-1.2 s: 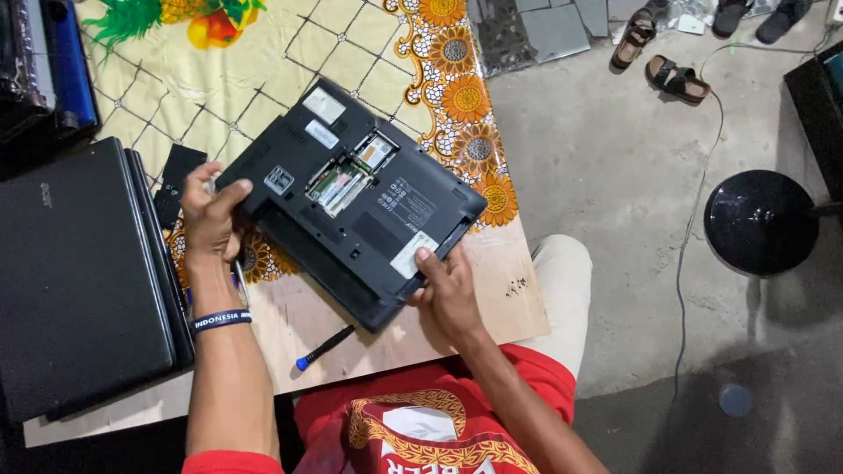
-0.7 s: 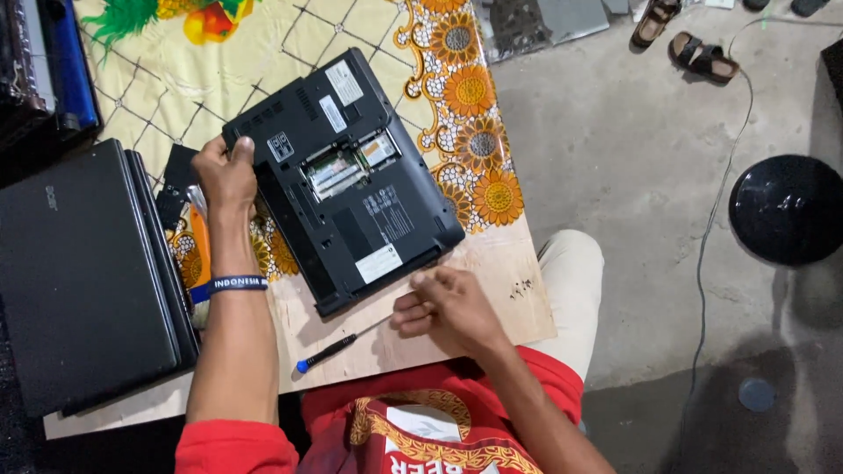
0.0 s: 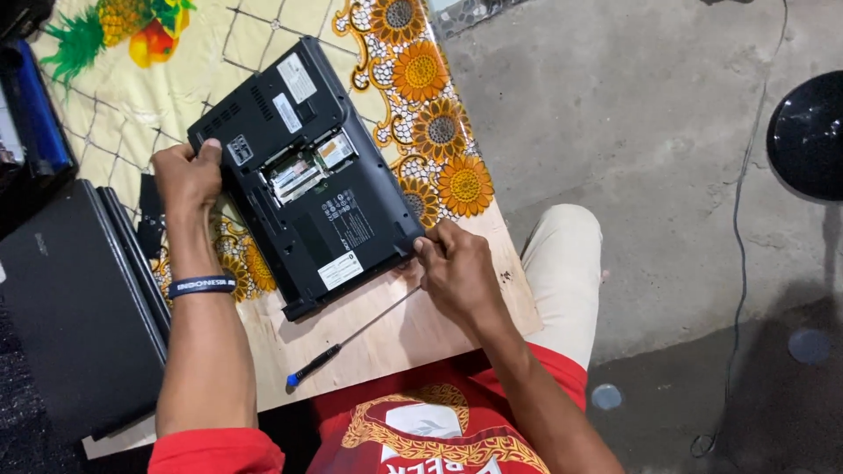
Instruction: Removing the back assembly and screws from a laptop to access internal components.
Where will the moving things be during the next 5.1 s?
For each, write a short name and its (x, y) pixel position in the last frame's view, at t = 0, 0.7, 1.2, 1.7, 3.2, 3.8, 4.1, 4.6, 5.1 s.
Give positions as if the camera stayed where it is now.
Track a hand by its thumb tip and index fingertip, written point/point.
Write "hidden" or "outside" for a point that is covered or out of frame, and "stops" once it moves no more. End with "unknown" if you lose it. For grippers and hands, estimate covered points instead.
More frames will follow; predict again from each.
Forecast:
black laptop with open memory compartment: (310, 175) (298, 177) (290, 176) (293, 182) (317, 220) (305, 208) (301, 212) (288, 209) (286, 199)
left hand: (213, 144)/(212, 153) (253, 185)/(239, 182) (253, 184)/(238, 179) (253, 191)/(244, 178) (365, 269)/(346, 218) (339, 275)/(330, 227) (337, 279)/(333, 233) (317, 275)/(312, 243) (287, 282)/(293, 238)
right hand: (418, 243)/(420, 260) (386, 244)/(405, 254) (358, 259)/(384, 248) (334, 289)/(344, 266) (407, 135)/(404, 163) (388, 208)/(401, 199) (397, 206)/(403, 211) (388, 235)/(387, 237) (363, 264)/(370, 269)

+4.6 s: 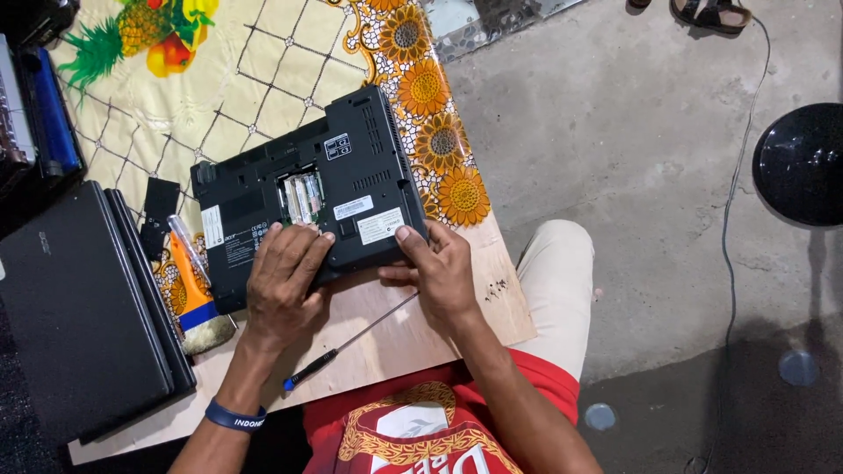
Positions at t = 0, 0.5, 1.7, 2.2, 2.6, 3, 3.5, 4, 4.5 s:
black laptop with open memory compartment: (310, 201) (309, 192) (316, 213) (322, 217) (327, 219) (321, 220) (310, 217) stops
left hand: (332, 268)/(330, 236) (304, 272)/(313, 230) (347, 290)/(349, 254) (308, 365)/(331, 255) (373, 317)/(373, 228) (374, 292)/(391, 227) (374, 288)/(395, 227) (378, 289)/(399, 233) (380, 282)/(392, 240)
right hand: (403, 229)/(403, 233) (379, 255)/(384, 262) (386, 211)/(391, 236) (396, 243)/(396, 250) (393, 283)/(391, 278) (400, 281)/(391, 267) (454, 218)/(434, 246) (441, 209)/(435, 243) (446, 196)/(436, 214)

